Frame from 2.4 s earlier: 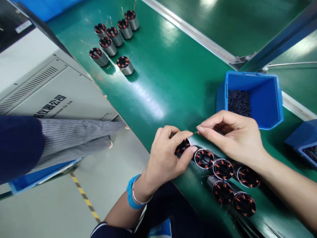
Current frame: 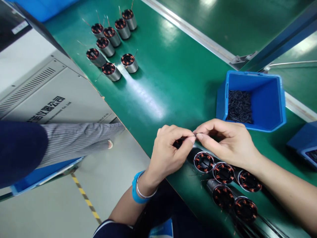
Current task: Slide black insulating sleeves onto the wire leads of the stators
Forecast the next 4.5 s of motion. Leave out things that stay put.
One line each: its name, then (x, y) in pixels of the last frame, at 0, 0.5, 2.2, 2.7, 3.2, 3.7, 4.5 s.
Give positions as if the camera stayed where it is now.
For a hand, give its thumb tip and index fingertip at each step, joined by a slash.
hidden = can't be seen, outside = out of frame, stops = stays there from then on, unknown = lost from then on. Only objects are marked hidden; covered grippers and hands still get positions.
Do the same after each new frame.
copper-wound metal stator: (179, 143) (179, 144) (177, 152) (178, 151) (184, 135) stops
copper-wound metal stator: (245, 208) (245, 208) (245, 208) (245, 208) (240, 205) (263, 221) (256, 211)
left hand: (192, 137)/(194, 140) (193, 138)/(195, 141) (187, 158)/(181, 141) (186, 157)/(180, 140) (215, 205)/(239, 214) outside/(271, 215) (266, 221)/(268, 206)
right hand: (198, 136)/(199, 138) (200, 137)/(199, 141) (187, 141)/(191, 145) (189, 147)/(190, 152) (237, 226)/(249, 201) (276, 224)/(263, 216) outside

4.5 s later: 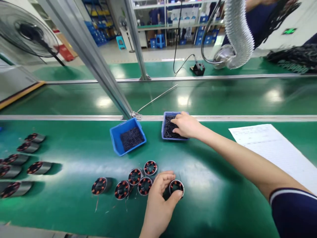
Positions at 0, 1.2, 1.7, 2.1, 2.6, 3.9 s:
black insulating sleeve: hidden hidden hidden hidden (173, 173) (177, 179)
left hand: (178, 190)/(174, 180) (180, 179)/(183, 178) (180, 179)/(183, 178) (181, 181)/(177, 172) (173, 179)/(176, 178) (172, 182)/(174, 177)
right hand: (173, 130)/(173, 128) (180, 170)/(182, 175) (179, 169)/(182, 174) (179, 169)/(177, 171) (171, 174)/(164, 177) (173, 137)/(173, 137)

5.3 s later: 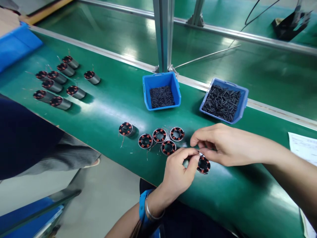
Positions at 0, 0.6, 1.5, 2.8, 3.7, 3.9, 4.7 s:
copper-wound metal stator: (177, 134) (182, 134) (189, 145) (190, 148) (189, 149) (189, 150) (187, 151)
black insulating sleeve: hidden hidden hidden (195, 124) (195, 141) (196, 145) hidden
left hand: (197, 157)/(201, 154) (178, 154)/(179, 147) (190, 146)/(189, 139) (194, 139)/(196, 138) (195, 148)/(190, 137) (192, 150)/(189, 142) (186, 143)/(189, 144)
right hand: (205, 150)/(197, 153) (188, 138)/(184, 137) (186, 134)/(191, 135) (204, 125)/(201, 126) (194, 140)/(190, 134) (192, 124)/(191, 123) (191, 136)/(186, 137)

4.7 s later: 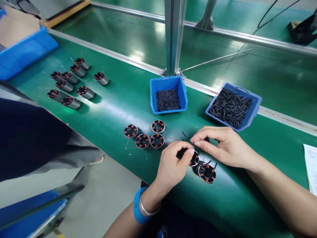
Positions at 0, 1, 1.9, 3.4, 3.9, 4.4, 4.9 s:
copper-wound metal stator: (207, 173) (207, 173) (207, 173) hidden (204, 53) stops
copper-wound metal stator: (192, 158) (192, 158) (190, 157) hidden (199, 57) stops
copper-wound metal stator: (158, 126) (158, 126) (158, 126) (158, 126) (157, 128) (195, 163) (195, 167)
copper-wound metal stator: (157, 141) (157, 141) (157, 141) (157, 141) (157, 142) (164, 143) (164, 143)
left hand: (191, 149)/(194, 150) (186, 148)/(189, 147) (187, 166)/(187, 145) (164, 170)/(170, 172) (156, 149)/(158, 140) (190, 177)/(190, 159) (194, 167)/(191, 158)
right hand: (197, 143)/(192, 144) (189, 136)/(185, 138) (208, 162)/(196, 156) unknown

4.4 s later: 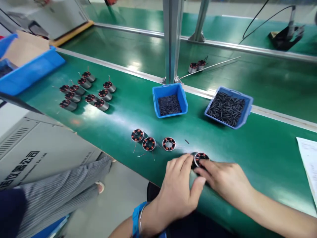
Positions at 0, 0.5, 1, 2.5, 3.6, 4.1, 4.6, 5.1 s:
copper-wound metal stator: (201, 161) (200, 164) (200, 164) (200, 164) (204, 166) stops
black insulating sleeve: (187, 141) (187, 141) hidden (208, 149) (210, 158) stops
left hand: (197, 173)/(195, 157) (199, 165)/(196, 157) (201, 161)/(202, 154) (204, 156)/(207, 155) (208, 161)/(206, 156) (203, 157)/(206, 157) (203, 156)/(206, 156) (204, 155)/(205, 154)
right hand: (202, 167)/(202, 164) (197, 154)/(201, 155) (190, 139)/(192, 140) (209, 147)/(206, 138) (222, 112)/(221, 108) (227, 112)/(224, 115) (209, 145)/(210, 149) (209, 148)/(213, 152)

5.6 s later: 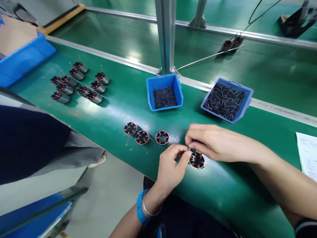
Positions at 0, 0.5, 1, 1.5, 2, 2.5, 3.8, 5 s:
copper-wound metal stator: (162, 138) (162, 138) (162, 138) (178, 143) (182, 141) (183, 141) (185, 144) (187, 147)
black insulating sleeve: hidden hidden hidden hidden hidden hidden (192, 130) (193, 139)
left hand: (189, 152)/(190, 154) (189, 152)/(190, 154) (185, 158)/(188, 156) (179, 146)/(177, 130) (184, 138)/(182, 131) (183, 139)/(187, 132) (189, 133)/(192, 135) (188, 136)/(190, 134)
right hand: (192, 145)/(191, 149) (190, 144)/(192, 149) (193, 135)/(192, 138) (184, 138)/(184, 140) (195, 131)/(194, 134) (192, 128)/(190, 134) (196, 127)/(187, 119) (218, 104)/(217, 103)

